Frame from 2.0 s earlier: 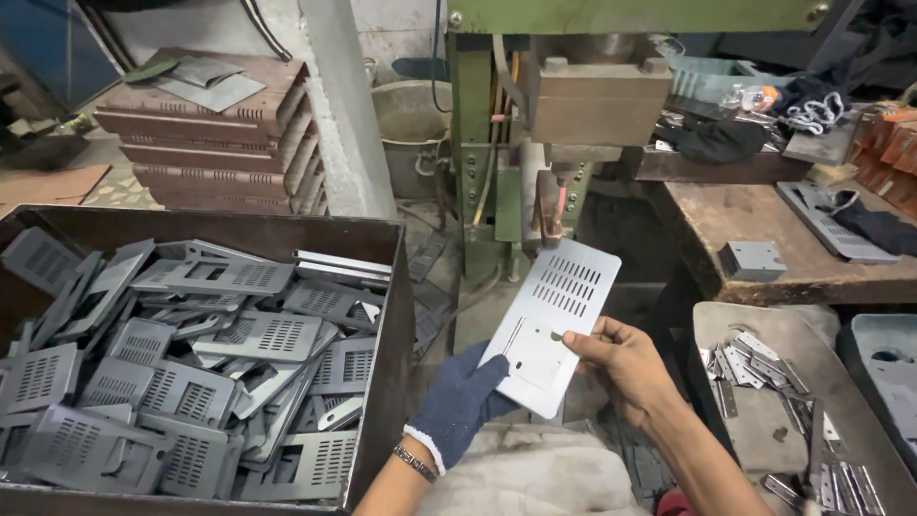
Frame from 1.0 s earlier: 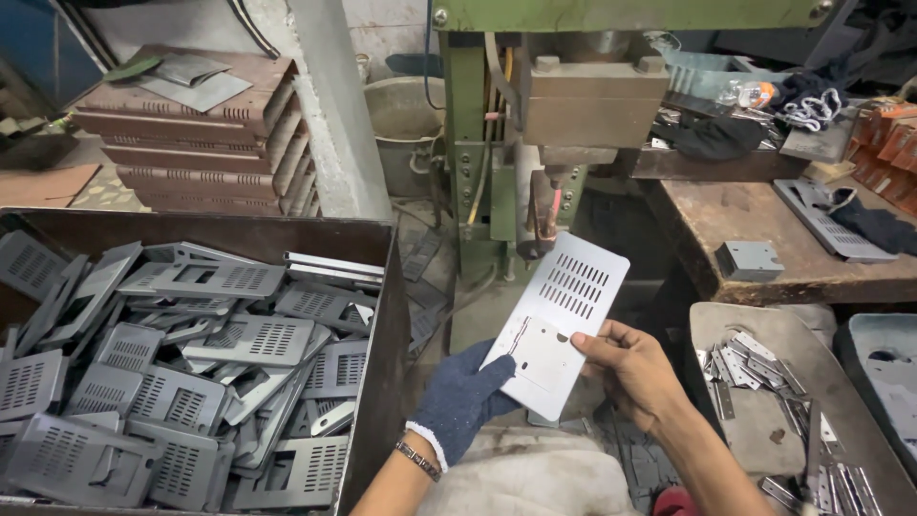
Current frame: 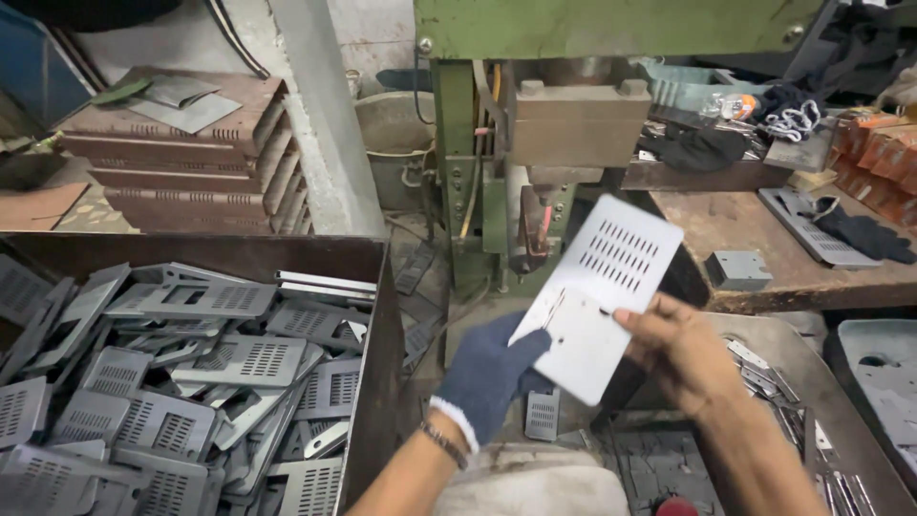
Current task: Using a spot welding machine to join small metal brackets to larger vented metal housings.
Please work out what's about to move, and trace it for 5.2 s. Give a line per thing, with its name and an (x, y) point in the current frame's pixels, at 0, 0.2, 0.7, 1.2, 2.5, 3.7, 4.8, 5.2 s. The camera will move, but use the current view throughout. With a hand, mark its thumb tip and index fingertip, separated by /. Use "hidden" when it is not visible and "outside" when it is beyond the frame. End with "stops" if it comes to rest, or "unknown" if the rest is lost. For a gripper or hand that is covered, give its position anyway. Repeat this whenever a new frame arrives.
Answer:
vented grey metal housing: (598, 298) (590, 247) (567, 245) (571, 236) (560, 235) hidden hidden hidden
vented grey metal housing: hidden hidden hidden hidden hidden hidden (249, 376) (290, 297)
left hand: (542, 335)/(555, 325) (543, 273)/(556, 267) (526, 250)/(533, 248) (528, 250)/(539, 250) (520, 246)/(527, 237) (295, 420)/(275, 415) (201, 342)/(213, 344) (286, 332)/(293, 307)
right hand: (621, 312)/(619, 301) (614, 246)/(608, 239) (586, 221)/(580, 213) (592, 213)/(585, 208) (598, 201)/(588, 195) (847, 416)/(841, 391) (713, 426)/(717, 405) (764, 382)/(768, 370)

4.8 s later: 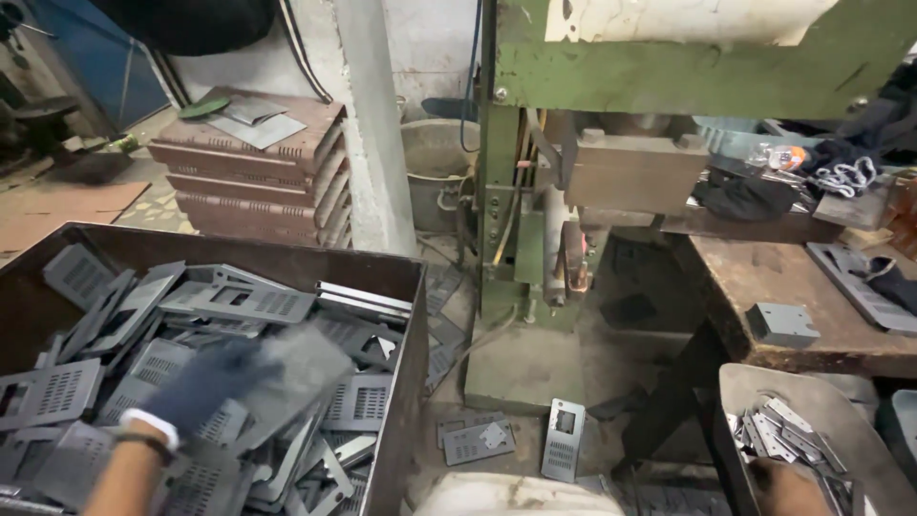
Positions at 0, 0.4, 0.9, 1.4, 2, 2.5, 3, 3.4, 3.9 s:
vented grey metal housing: (287, 380) (334, 308) (504, 325) (523, 321) (516, 313) (530, 295) (547, 268) (564, 234) (562, 240)
small metal hinge bracket: hidden (807, 419) (585, 348) (554, 369) (553, 346) (565, 328) (581, 300) (593, 253) hidden
left hand: (248, 342)/(256, 345) (328, 342)/(336, 318) (504, 369)/(514, 351) (518, 369)/(524, 349) (509, 347)/(515, 325) (520, 328)/(523, 303) (532, 299)/(534, 274) (553, 249)/(553, 246) (532, 238)/(533, 250)
right hand: (748, 487)/(753, 464) (809, 446)/(814, 433) (594, 360)/(592, 350) (565, 384)/(577, 357) (611, 366)/(629, 352) (609, 363)/(605, 353) (626, 333)/(619, 328) (637, 277)/(637, 281) (638, 275)/(636, 273)

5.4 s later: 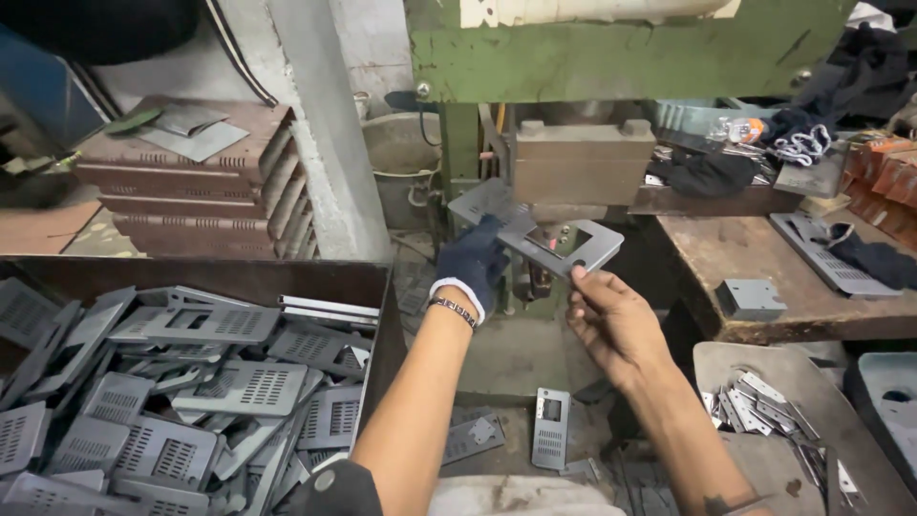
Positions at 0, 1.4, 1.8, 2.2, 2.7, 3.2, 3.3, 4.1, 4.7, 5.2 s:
vented grey metal housing: (533, 232) hidden (495, 488) (540, 372) (556, 395) (557, 384) (558, 383) (589, 340) (580, 265) (576, 274)
small square metal plate: hidden (755, 288) (646, 312) (532, 402) (539, 424) (539, 411) (540, 410) (569, 370) (565, 276) (565, 279)
right hand: (582, 271)/(591, 287) (737, 295)/(795, 294) (637, 341)/(671, 301) (526, 453)/(552, 371) (575, 415)/(574, 396) (576, 404)/(576, 386) (576, 404)/(577, 386) (610, 366)/(608, 345) (599, 260)/(597, 256) (599, 260)/(597, 250)

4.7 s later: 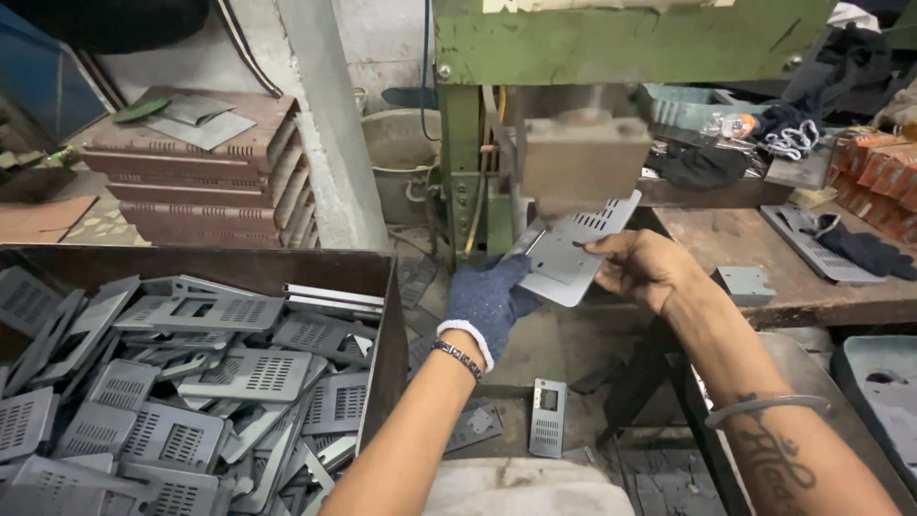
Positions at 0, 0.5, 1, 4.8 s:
left hand: (520, 260)/(526, 257) (517, 264)/(522, 260) (524, 254)/(532, 252) (304, 426)/(299, 424)

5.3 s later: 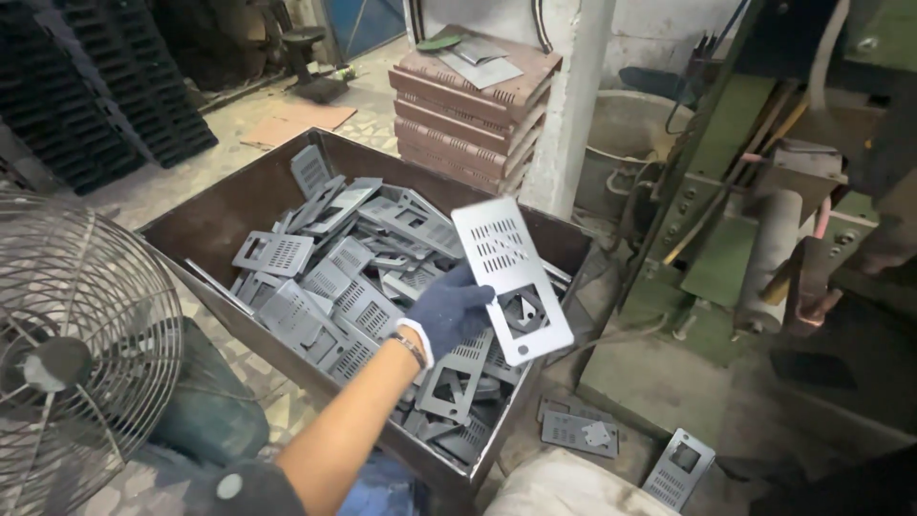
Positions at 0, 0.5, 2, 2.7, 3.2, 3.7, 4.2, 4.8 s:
vented grey metal housing: (512, 280) (616, 302) (749, 314) (814, 274) (824, 256) (814, 264) (838, 267) (832, 265)
small metal hinge bracket: hidden hidden (790, 363) (855, 316) (869, 288) hidden hidden hidden
left hand: (493, 292)/(505, 259) (597, 327)/(603, 292) (734, 349)/(733, 312) (788, 303)/(783, 277) (812, 274)/(803, 250) (751, 242)/(752, 242) (764, 237)/(763, 235) (776, 237)/(775, 239)

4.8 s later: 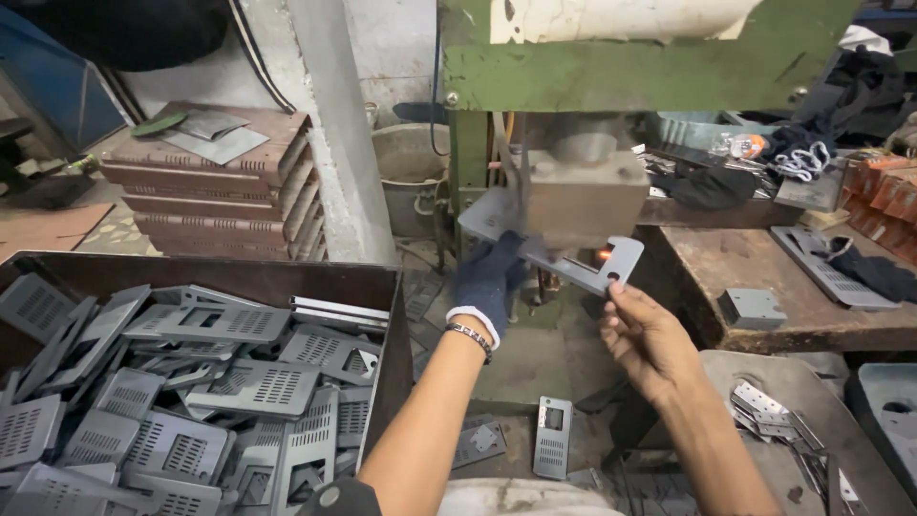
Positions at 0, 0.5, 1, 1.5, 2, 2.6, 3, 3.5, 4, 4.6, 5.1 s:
vented grey metal housing: (550, 247) (537, 242) (539, 254) (568, 467) (567, 421) (565, 371) (571, 383) (577, 371) (577, 373) (580, 375) (597, 344)
small square metal plate: hidden hidden (773, 322) (782, 312) (727, 305) (564, 398) (561, 416) (565, 404) (564, 404) (566, 406) (582, 375)
left hand: (510, 237)/(512, 237) (499, 232)/(501, 233) (500, 248)/(507, 250) (485, 423)/(507, 408) unknown
right hand: (618, 291)/(614, 289) (596, 278)/(594, 281) (743, 344)/(745, 354) (753, 318)/(811, 316) (712, 319)/(753, 302) (576, 415)/(607, 353) (595, 403)/(596, 390) (602, 394)/(602, 387) (601, 396)/(602, 387) (601, 398)/(604, 390) (620, 366)/(623, 361)

